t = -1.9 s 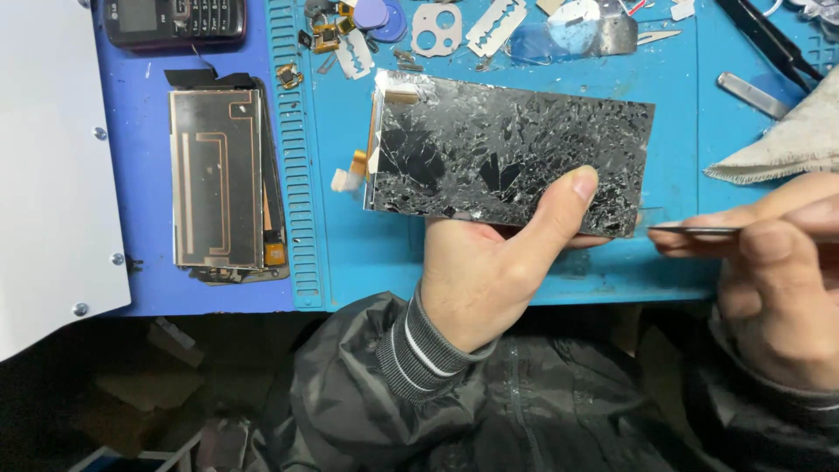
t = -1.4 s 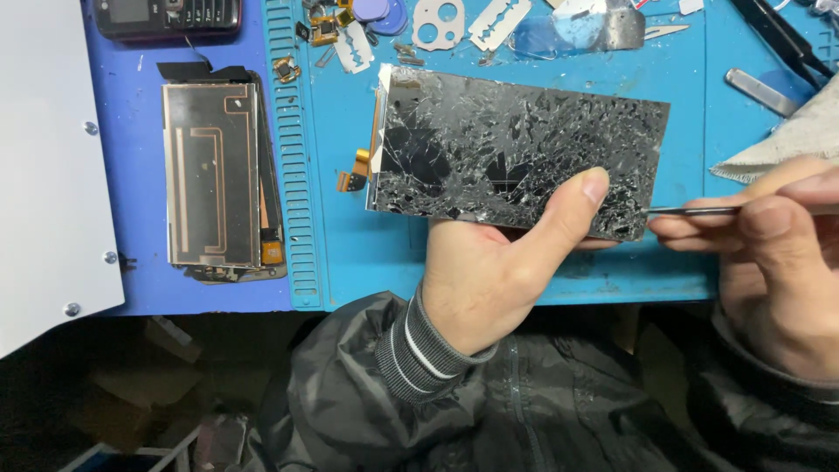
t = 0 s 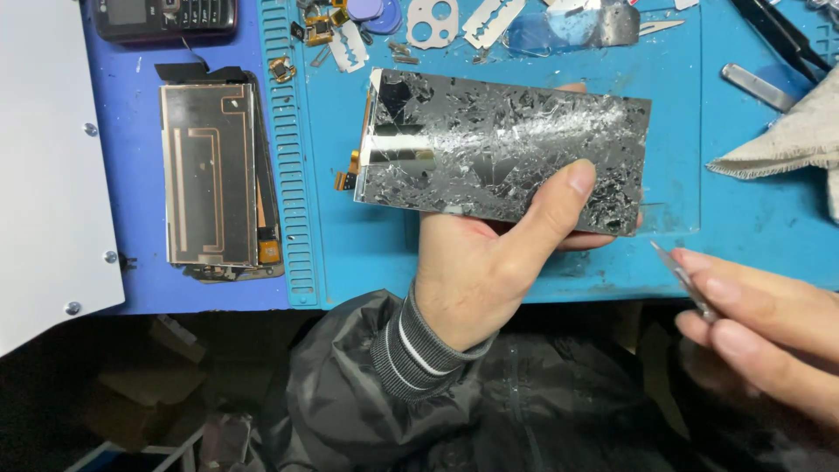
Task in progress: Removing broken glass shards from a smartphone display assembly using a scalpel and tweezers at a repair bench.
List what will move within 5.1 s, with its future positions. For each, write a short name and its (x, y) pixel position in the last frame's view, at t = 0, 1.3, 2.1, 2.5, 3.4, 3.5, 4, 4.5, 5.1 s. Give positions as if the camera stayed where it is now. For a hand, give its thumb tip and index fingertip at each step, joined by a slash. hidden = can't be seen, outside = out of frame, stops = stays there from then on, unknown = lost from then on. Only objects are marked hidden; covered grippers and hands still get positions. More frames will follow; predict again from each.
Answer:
shattered phone display: (502, 152) (520, 164) (523, 165) (513, 179) (478, 169) (480, 169) (500, 173) stops
metal scalpel: (708, 312) (674, 312) (678, 318) (690, 313) (732, 317) (736, 318) outside (807, 166) (800, 161)
small dark glass shard: hidden hidden hidden (640, 242) (663, 189) (656, 189) (675, 230) stops
left hand: (581, 191)/(578, 151) (593, 213)/(594, 174) (593, 220)/(600, 191) (590, 211)/(600, 198) (569, 187)/(563, 149) (571, 188)/(570, 152) (592, 199)/(582, 164) (588, 207)/(590, 181) (584, 200)/(593, 202)
right hand: (735, 351)/(714, 294) (692, 342)/(664, 283) (696, 343)/(665, 287) (709, 347)/(687, 296) (671, 265)/(696, 257) (676, 271)/(694, 256) outside (763, 158)/(802, 135) (797, 155)/(830, 117)

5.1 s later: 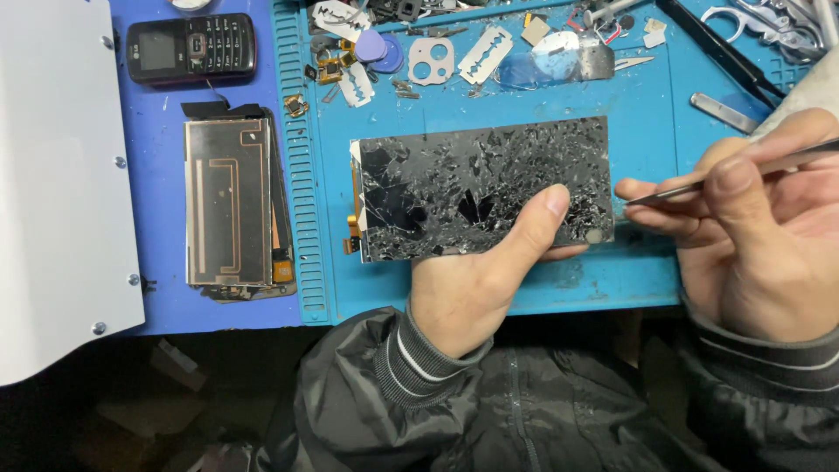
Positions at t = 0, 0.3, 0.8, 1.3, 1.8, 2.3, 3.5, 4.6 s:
shattered phone display: (485, 189) (468, 182) (509, 192) (579, 180) (589, 140) (589, 152) (575, 202) (638, 155)
metal scalpel: (741, 174) (718, 211) (777, 172) (769, 188) (789, 183) (787, 175) (757, 226) (740, 189)
left hand: (555, 214)/(566, 216) (536, 208)/(540, 201) (558, 244)/(583, 205) (590, 244)/(577, 210) (535, 193)/(537, 216) (547, 208)/(552, 212) (508, 195)/(552, 222) (572, 210)/(571, 167)
right hand: (736, 169)/(761, 137) (682, 218)/(705, 199) (823, 167)/(784, 144) (701, 184)/(713, 143) (718, 194)/(752, 160) (732, 182)/(755, 151) (660, 200)/(648, 182) (680, 174)/(703, 129)

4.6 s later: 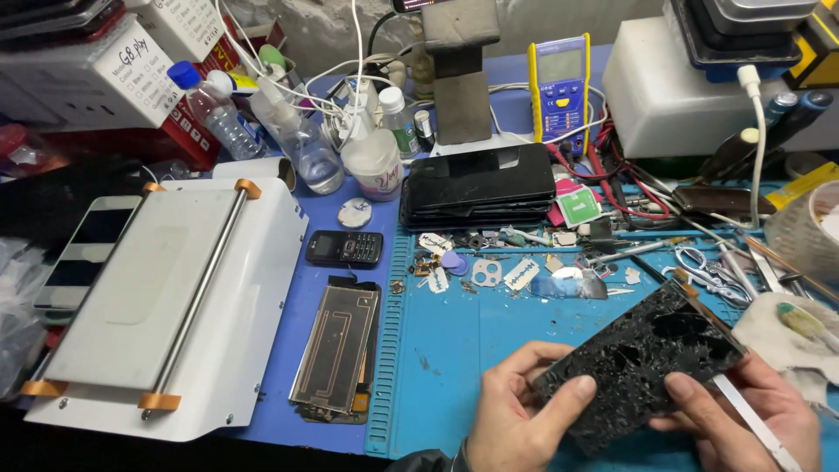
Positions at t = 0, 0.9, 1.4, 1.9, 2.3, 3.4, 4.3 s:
shattered phone display: (638, 364) (625, 418) (611, 419) (578, 421) (568, 412) (564, 396) (677, 404)
metal scalpel: (741, 406) (742, 409) (744, 427) (705, 424) (708, 399) (715, 342) (819, 461)
left hand: (585, 393)/(583, 364) (544, 368)/(543, 333) (574, 403)/(589, 348) (529, 374)/(554, 346) (538, 376)/(563, 349) (535, 369)/(547, 339) outside/(581, 344)
right hand: (686, 387)/(696, 353) (716, 400)/(708, 390) (716, 410)/(716, 420) (702, 419)/(693, 433) (747, 392)/(722, 356) (750, 397)/(727, 369) (728, 400)/(727, 390)

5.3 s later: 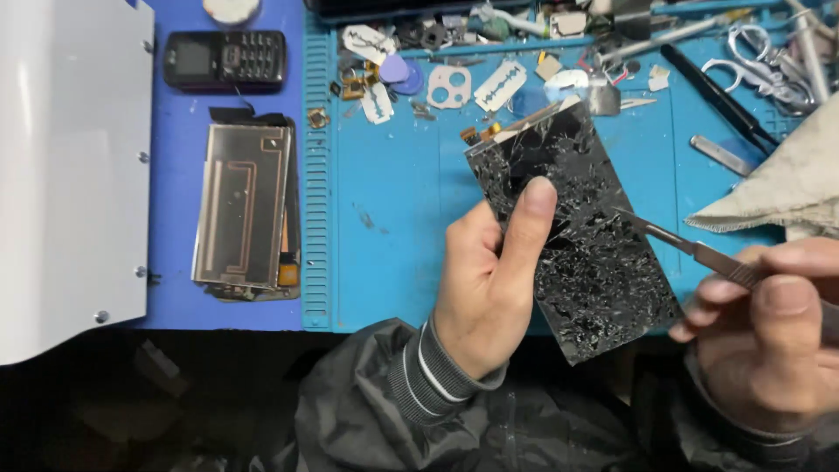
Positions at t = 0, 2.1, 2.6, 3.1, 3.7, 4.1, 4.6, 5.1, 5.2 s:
shattered phone display: (573, 233) (544, 240) (548, 246) (547, 248) (542, 250) (544, 246) (537, 240) (531, 239) (522, 239)
metal scalpel: (734, 270) hidden hidden (708, 311) (712, 312) (711, 313) (699, 306) (683, 309) (678, 311)
left hand: (543, 196)/(552, 244) (507, 204)/(531, 257) (508, 206)/(528, 259) (507, 208)/(530, 258) (503, 208)/(525, 259) (503, 208)/(527, 257) (495, 205)/(528, 247) (481, 209)/(521, 238) (473, 209)/(509, 250)

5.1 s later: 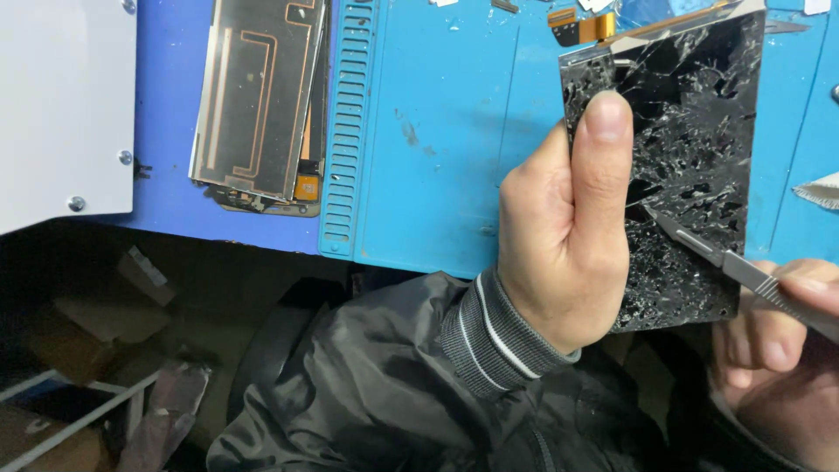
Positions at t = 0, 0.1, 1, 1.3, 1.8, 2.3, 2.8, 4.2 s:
shattered phone display: (666, 177) (659, 175) (655, 167) (661, 179) (669, 202) (617, 187) (656, 188) (666, 182)
metal scalpel: (773, 290) (769, 291) (739, 301) (698, 320) outside (762, 346) outside outside
left hand: (610, 125)/(638, 176) (603, 122)/(622, 190) (604, 128)/(620, 188) (623, 123)/(643, 171) (632, 119)/(595, 198) (542, 103)/(571, 157) (597, 99)/(578, 180) (623, 103)/(609, 177)
right hand: (809, 285)/(792, 314) (828, 299)/(783, 290) outside/(784, 309) (734, 347)/(661, 340) (762, 346)/(805, 299) (716, 352)/(728, 323) (748, 312)/(770, 287) outside

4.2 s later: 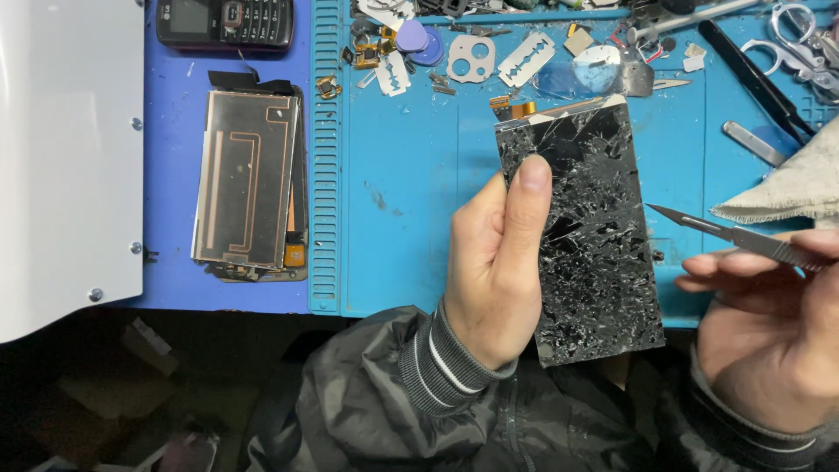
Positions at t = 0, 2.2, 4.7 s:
metal scalpel: (773, 249) (753, 278) (753, 233)
left hand: (535, 175)/(539, 230) (527, 184)/(538, 258) (526, 172)/(533, 235)
right hand: outside/(813, 232) (780, 278)/(761, 266) (801, 293)/(761, 234)

